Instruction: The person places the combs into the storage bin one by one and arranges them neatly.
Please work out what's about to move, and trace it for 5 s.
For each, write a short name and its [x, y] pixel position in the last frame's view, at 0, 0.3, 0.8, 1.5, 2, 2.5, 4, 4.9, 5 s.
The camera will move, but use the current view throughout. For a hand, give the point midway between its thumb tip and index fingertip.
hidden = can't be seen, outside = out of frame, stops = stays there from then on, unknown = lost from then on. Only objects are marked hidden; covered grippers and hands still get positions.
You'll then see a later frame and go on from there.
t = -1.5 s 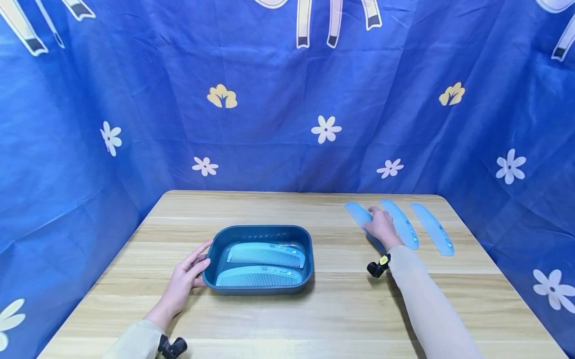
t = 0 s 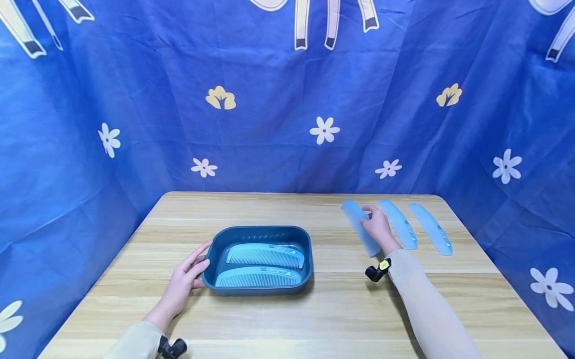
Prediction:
light blue plastic comb: [361, 226] [359, 225] [358, 227] [352, 224] [347, 221] [339, 220] [312, 225] [283, 229] [279, 233]
right hand: [347, 213] [346, 212] [344, 213] [338, 211] [333, 208] [327, 207] [298, 212] [270, 218] [267, 221]

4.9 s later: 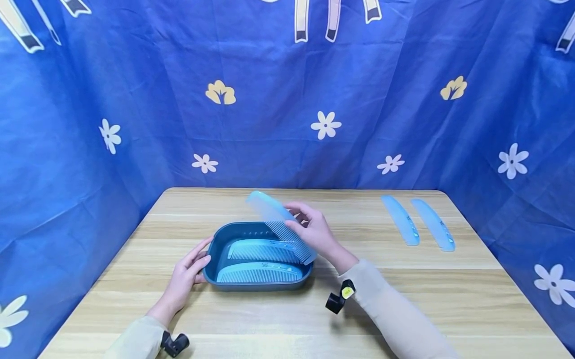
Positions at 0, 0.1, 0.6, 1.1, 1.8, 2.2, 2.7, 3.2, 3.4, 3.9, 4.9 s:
light blue plastic comb: [283, 225] [279, 230] [273, 238] [265, 249] [262, 263] [262, 263] [261, 271] stops
right hand: [270, 215] [267, 218] [260, 229] [252, 242] [244, 255] [244, 256] [247, 255] [251, 249] [254, 245] [262, 237] [285, 225]

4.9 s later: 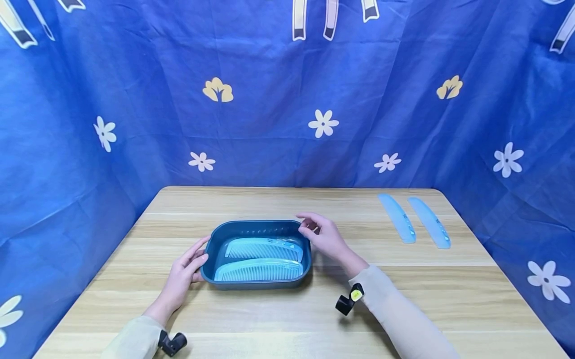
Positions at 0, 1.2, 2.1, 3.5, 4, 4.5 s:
right hand: [283, 223] [309, 222] [324, 224] [356, 220] [372, 212] [383, 210]

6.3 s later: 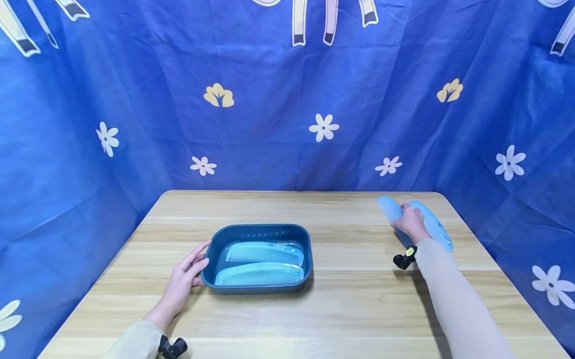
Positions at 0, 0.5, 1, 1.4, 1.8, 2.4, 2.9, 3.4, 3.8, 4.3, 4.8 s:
light blue plastic comb: [394, 217] [394, 219] [390, 217] [385, 217] [380, 218] [376, 218] [370, 218] [359, 218] [354, 219] [345, 218] [337, 217]
right hand: [384, 214] [385, 209] [378, 206] [373, 206] [368, 207] [364, 207] [358, 208] [349, 209] [344, 210] [335, 210] [327, 210]

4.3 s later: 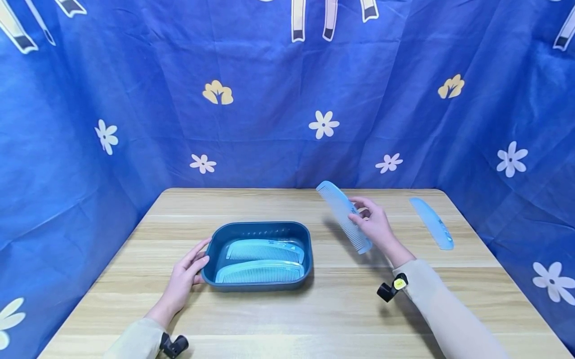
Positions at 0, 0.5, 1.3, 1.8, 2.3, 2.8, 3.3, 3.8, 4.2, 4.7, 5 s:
light blue plastic comb: [345, 215] [337, 215] [310, 217] [292, 220] [278, 222] [271, 227] [268, 239] [269, 245] [264, 249] stops
right hand: [335, 208] [327, 207] [300, 209] [281, 212] [268, 214] [259, 221] [254, 234] [252, 238] [254, 234] [258, 226] [260, 225]

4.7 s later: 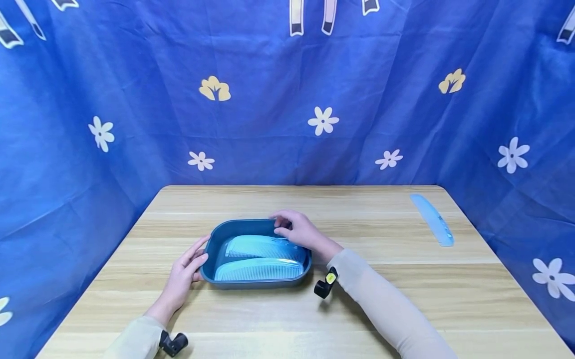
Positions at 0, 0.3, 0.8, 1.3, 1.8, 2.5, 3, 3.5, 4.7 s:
right hand: [256, 225] [258, 223] [267, 218] [275, 215] [283, 215] [294, 216] [304, 218] [318, 219] [349, 224]

